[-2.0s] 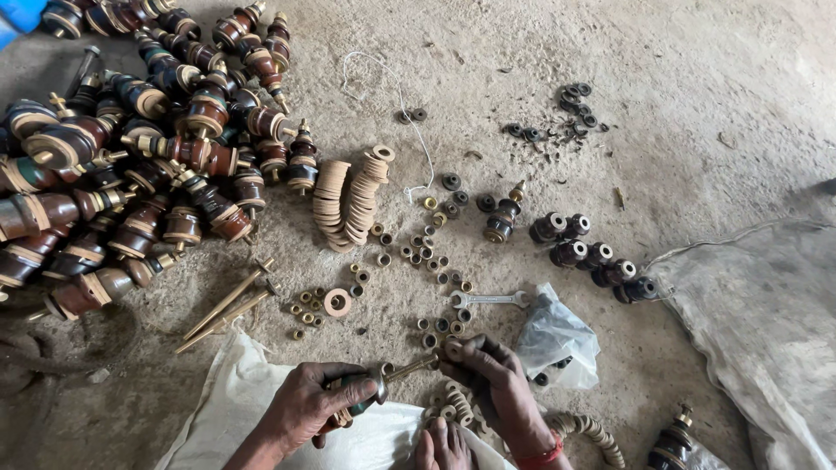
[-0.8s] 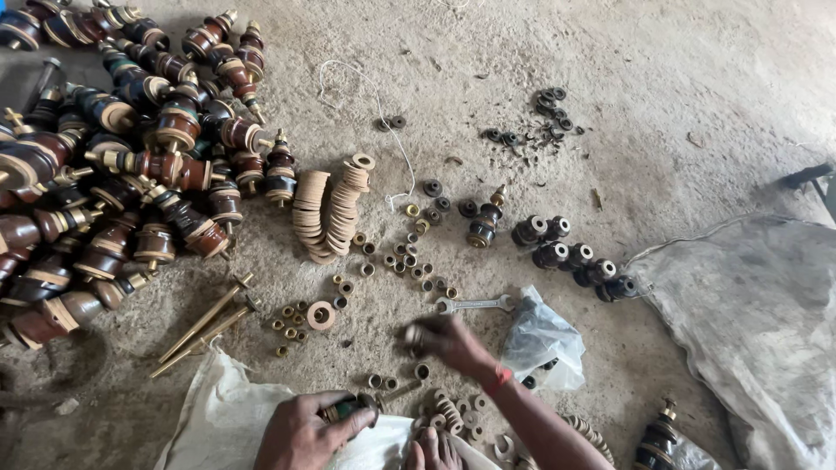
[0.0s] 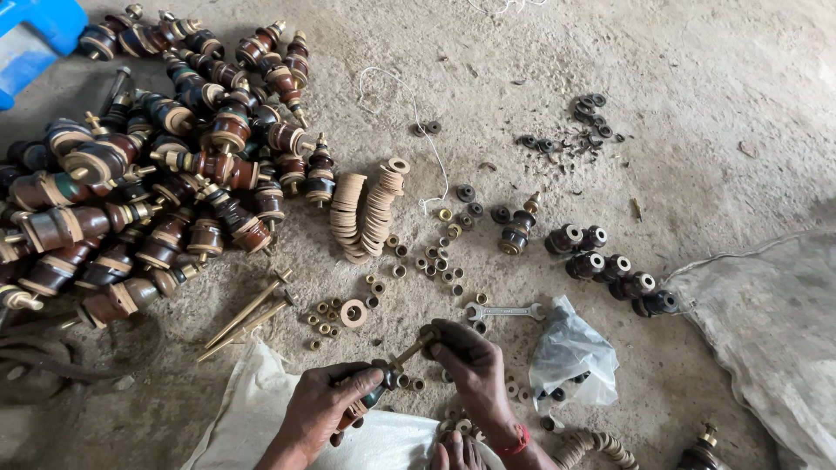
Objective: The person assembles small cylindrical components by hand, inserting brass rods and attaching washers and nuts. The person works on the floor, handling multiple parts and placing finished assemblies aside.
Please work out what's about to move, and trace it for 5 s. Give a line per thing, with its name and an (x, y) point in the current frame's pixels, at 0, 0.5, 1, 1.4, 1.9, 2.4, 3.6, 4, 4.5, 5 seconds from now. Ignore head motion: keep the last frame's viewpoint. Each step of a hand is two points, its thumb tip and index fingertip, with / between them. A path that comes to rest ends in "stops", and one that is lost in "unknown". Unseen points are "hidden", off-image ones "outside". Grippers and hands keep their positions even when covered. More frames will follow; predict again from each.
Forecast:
green-banded ceramic bushing assembly: (366, 392) (372, 392) (365, 402) (372, 410) (379, 415) (381, 413) (327, 362) (287, 348) (332, 360) (339, 374)
brass cup washer: (428, 336) (412, 357) (404, 369) (410, 382) (415, 390) (418, 407) (354, 326) (297, 306) (360, 338) (369, 360)
black rubber sealing ring: hidden hidden hidden (566, 396) (462, 364) (457, 398) (360, 319) (300, 299) (366, 334) (375, 358)
brass cap: hidden hidden hidden hidden hidden hidden (364, 314) (304, 293) (373, 329) (381, 353)
small brass nut: hidden hidden hidden hidden hidden hidden hidden hidden (407, 309) (413, 338)
left hand: (375, 373)/(376, 379) (379, 372)/(384, 381) (372, 380)/(375, 389) (375, 389)/(378, 396) (389, 401)/(392, 396) (393, 430)/(392, 415) (326, 344)/(332, 341) (264, 341)/(283, 326) (330, 360)/(334, 343) (343, 385)/(345, 373)
right hand: (439, 345)/(434, 323) (436, 371)/(428, 361) (564, 377)/(568, 373) (545, 389)/(549, 385) (474, 375)/(460, 352) (464, 414)/(457, 393) (380, 315)/(368, 298) (337, 340)/(341, 328) (420, 325)/(413, 303) (422, 346)/(415, 334)

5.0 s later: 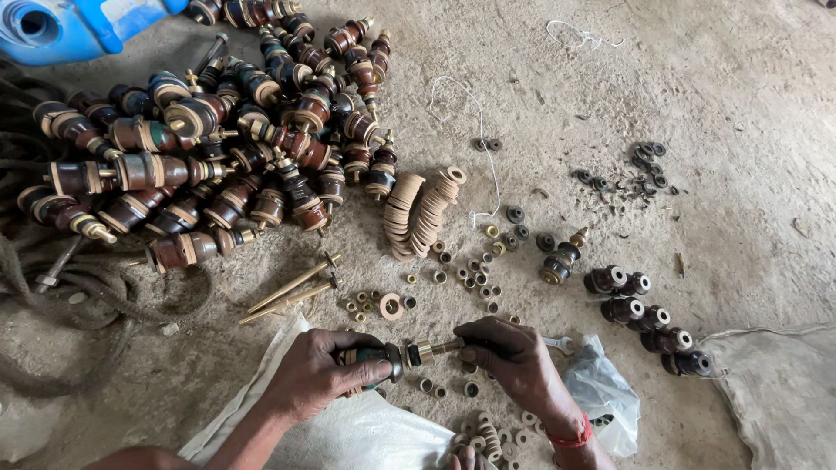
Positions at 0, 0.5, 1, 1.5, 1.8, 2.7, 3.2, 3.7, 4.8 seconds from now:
green-banded ceramic bushing assembly: (374, 363) (379, 365) (384, 377) (383, 377) (347, 333) (237, 148) stops
brass rod with flanged end: (290, 286) (290, 286) (290, 286) (290, 286) (290, 286) (326, 253) (381, 367) (355, 327) (360, 391)
brass cup washer: (411, 355) (420, 358) (426, 371) (423, 369) (377, 303) hidden hidden hidden hidden
brass cap: (425, 351) (433, 354) (438, 368) (435, 368) (384, 299) hidden hidden hidden hidden
small brass nut: (458, 343) (463, 346) (455, 365) (445, 366) hidden hidden hidden hidden hidden
left hand: (386, 373)/(385, 362) (395, 376)/(393, 366) (400, 387)/(399, 375) (398, 384)/(394, 369) (346, 318)/(344, 321) (322, 271)/(321, 247) (347, 365)/(337, 375) (327, 335)/(324, 336) (341, 373)/(345, 386)
right hand: (467, 352)/(460, 339) (500, 335)/(478, 331) (482, 349)/(471, 334) (478, 353)/(473, 330) (495, 337)/(472, 343) (481, 375)/(471, 368) (428, 382)/(414, 358) (415, 305)/(412, 297) (613, 304)/(655, 293)

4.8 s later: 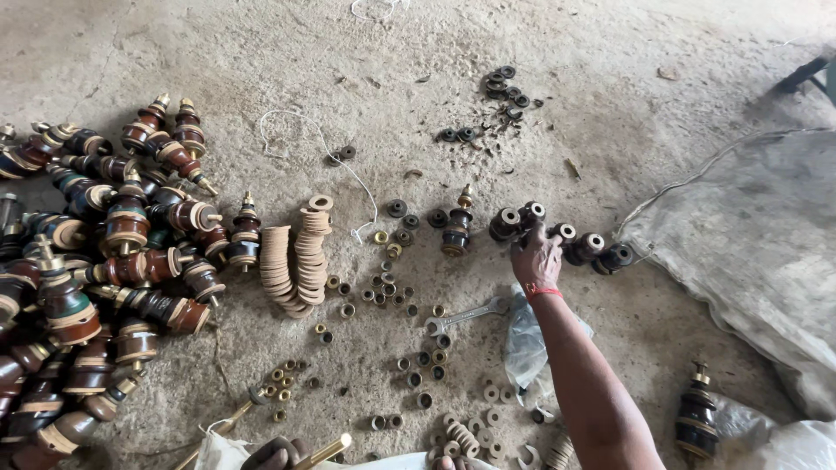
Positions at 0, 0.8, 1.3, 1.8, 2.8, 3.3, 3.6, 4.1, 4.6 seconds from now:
brass rod with flanged end: (317, 456) (300, 443) (341, 415) (326, 412) (293, 407) (345, 440) (352, 448) (339, 447) (352, 453)
dark brown ceramic insulator body: (529, 243) (350, 402) (338, 215) (338, 213) (324, 367) (371, 439) (350, 466) (356, 433) (341, 465)
dark ceramic insulator collar: hidden (280, 452) (294, 453) (285, 458) (262, 469) outside outside outside outside
pair of large cork washers: (320, 202) (320, 202) (320, 202) (327, 219) (277, 380) outside outside (323, 465) outside
left hand: (286, 452)/(297, 462) (270, 443)/(294, 441) (284, 431)/(313, 411) (289, 415)/(306, 404) (256, 431)/(280, 412) outside/(318, 438) outside/(332, 443) outside/(333, 430) outside/(359, 461)
right hand: (514, 246)/(543, 218) (323, 440)/(329, 372) (314, 188)/(311, 206) (314, 210)/(334, 208) (289, 411)/(293, 360) (344, 427)/(350, 323) (306, 466)/(320, 374) (345, 407)/(356, 399) outside/(337, 441)

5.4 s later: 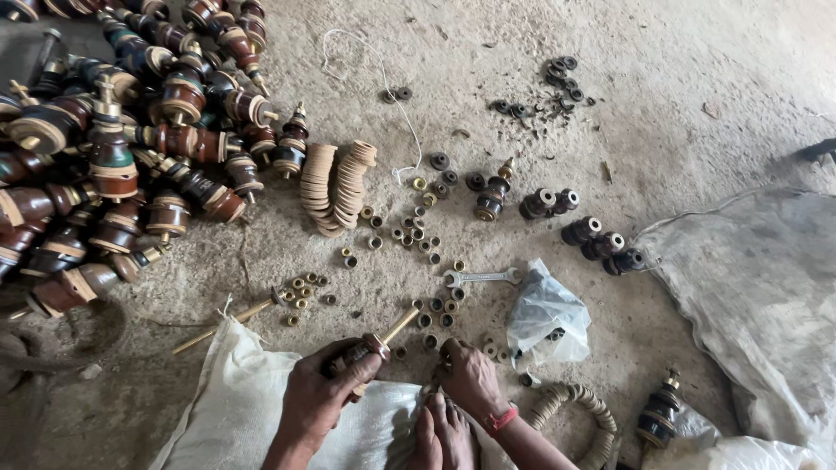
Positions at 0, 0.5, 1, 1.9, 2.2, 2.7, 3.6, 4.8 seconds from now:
brass rod with flanged end: (374, 350) (383, 366) (381, 394) (365, 349) (340, 348) (339, 348) (372, 358) (384, 364)
dark brown ceramic insulator body: (362, 358) (372, 371) (368, 397) (358, 356) (336, 355) (335, 360) (366, 369) (379, 375)
dark ceramic insulator collar: hidden hidden hidden (341, 389) (321, 393) (323, 398) (349, 403) (360, 410)
pair of large cork washers: hidden hidden hidden (347, 379) (328, 377) (328, 382) (356, 391) (367, 399)
small cork washer: (445, 363) (436, 338) (429, 374) (374, 338) (348, 329) (345, 336) (381, 348) (394, 349)
brass cup washer: (419, 183) (419, 183) (419, 183) (419, 183) (419, 183) (419, 183) (471, 250) (475, 250)
left hand: (370, 361)/(369, 353) (385, 381)/(382, 360) (387, 409)/(379, 392) (348, 338)/(362, 349) (324, 333)/(339, 346) (318, 346)/(334, 355) (356, 352)/(372, 357) (364, 362)/(378, 364)
right hand: (440, 366)/(450, 355) (444, 352)/(437, 328) (434, 382)/(426, 362) (446, 260)/(455, 252) (494, 293)/(497, 289) (460, 233)/(451, 212) (469, 245)/(478, 245) (475, 361)/(463, 354)

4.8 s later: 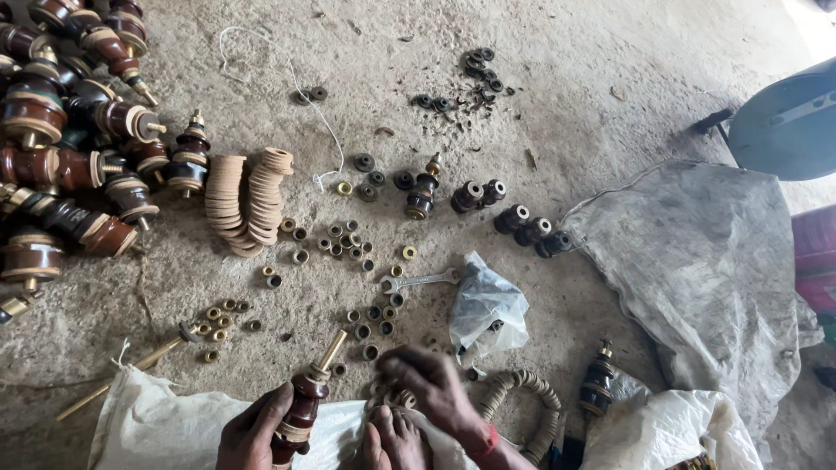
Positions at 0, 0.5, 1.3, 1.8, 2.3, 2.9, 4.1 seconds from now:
brass rod with flanged end: (308, 392) (311, 409) (305, 416) (287, 442) (297, 442) (164, 388) (158, 376)
dark brown ceramic insulator body: (303, 405) (303, 419) (292, 425) (273, 449) (286, 449) (165, 400) (158, 393)
dark ceramic insulator collar: (285, 449) (282, 456) hidden hidden hidden (175, 451) (155, 443)
pair of large cork washers: (293, 435) (291, 443) (269, 452) (253, 459) (268, 461) (171, 425) (161, 427)
small cork washer: (317, 373) (322, 391) (319, 406) (306, 431) (316, 430) (161, 361) (158, 360)
black rubber sealing ring: hidden (445, 357) (370, 371) (356, 397) (331, 423) (160, 354) (158, 351)
left hand: (283, 395)/(302, 392) (296, 408)/(309, 400) (300, 423)/(303, 412) (293, 455)/(283, 425) (311, 456)/(297, 427) (146, 394)/(177, 393) (135, 393)/(157, 377)
right hand: (401, 371)/(389, 365) (429, 359)/(429, 351) (375, 385)/(367, 362) (365, 407)/(357, 389) (355, 423)/(348, 407) (258, 305)/(252, 290) (233, 318)/(232, 306)

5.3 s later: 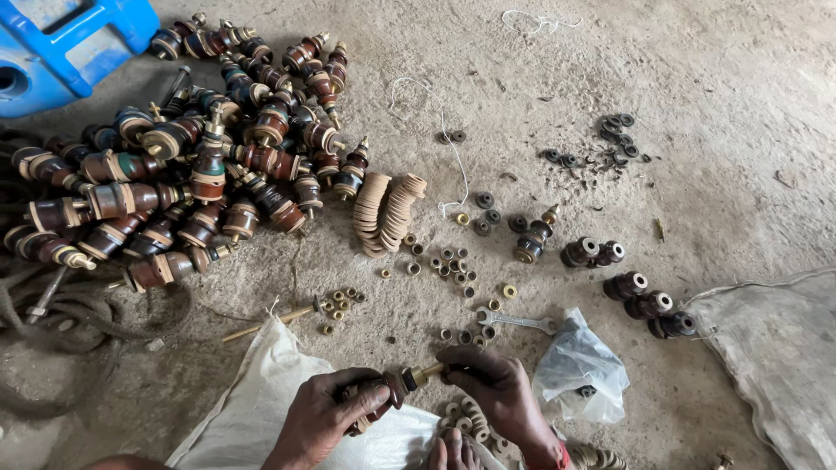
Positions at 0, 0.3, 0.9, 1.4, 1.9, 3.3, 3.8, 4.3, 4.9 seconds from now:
brass rod with flanged end: (387, 389) (389, 390) (392, 390) (395, 394) (396, 393) (265, 276) (148, 231) stops
brass rod with flanged end: (269, 322) (269, 322) (269, 322) (269, 322) (269, 322) (269, 322) (258, 337) (414, 389) (393, 385)
dark brown ceramic insulator body: (379, 393) (378, 396) (382, 392) (385, 396) (385, 395) (263, 281) (157, 228) stops
dark ceramic insulator collar: (350, 407) (348, 408) (350, 403) (353, 404) (351, 404) hidden (117, 237) stops
pair of large cork washers: (362, 413) (359, 411) (363, 399) (366, 401) (366, 401) (256, 310) (136, 233) stops
brass cap: (418, 376) (418, 379) (416, 382) (424, 385) (423, 385) (278, 247) hidden hidden hidden
left hand: (382, 390)/(386, 387) (385, 396)/(382, 387) (390, 404)/(377, 376) (392, 410)/(389, 377) (392, 409)/(387, 380) (253, 275)/(248, 283) (325, 312)/(309, 292) (362, 363)/(362, 346) (364, 379)/(356, 404)
right hand: (453, 377)/(445, 355) (451, 382)/(444, 361) (453, 377)/(444, 364) (486, 351)/(468, 390) (468, 370)/(460, 349) (458, 355)/(450, 357) (469, 371)/(459, 365) (443, 383)/(425, 375) (429, 375)/(427, 382)

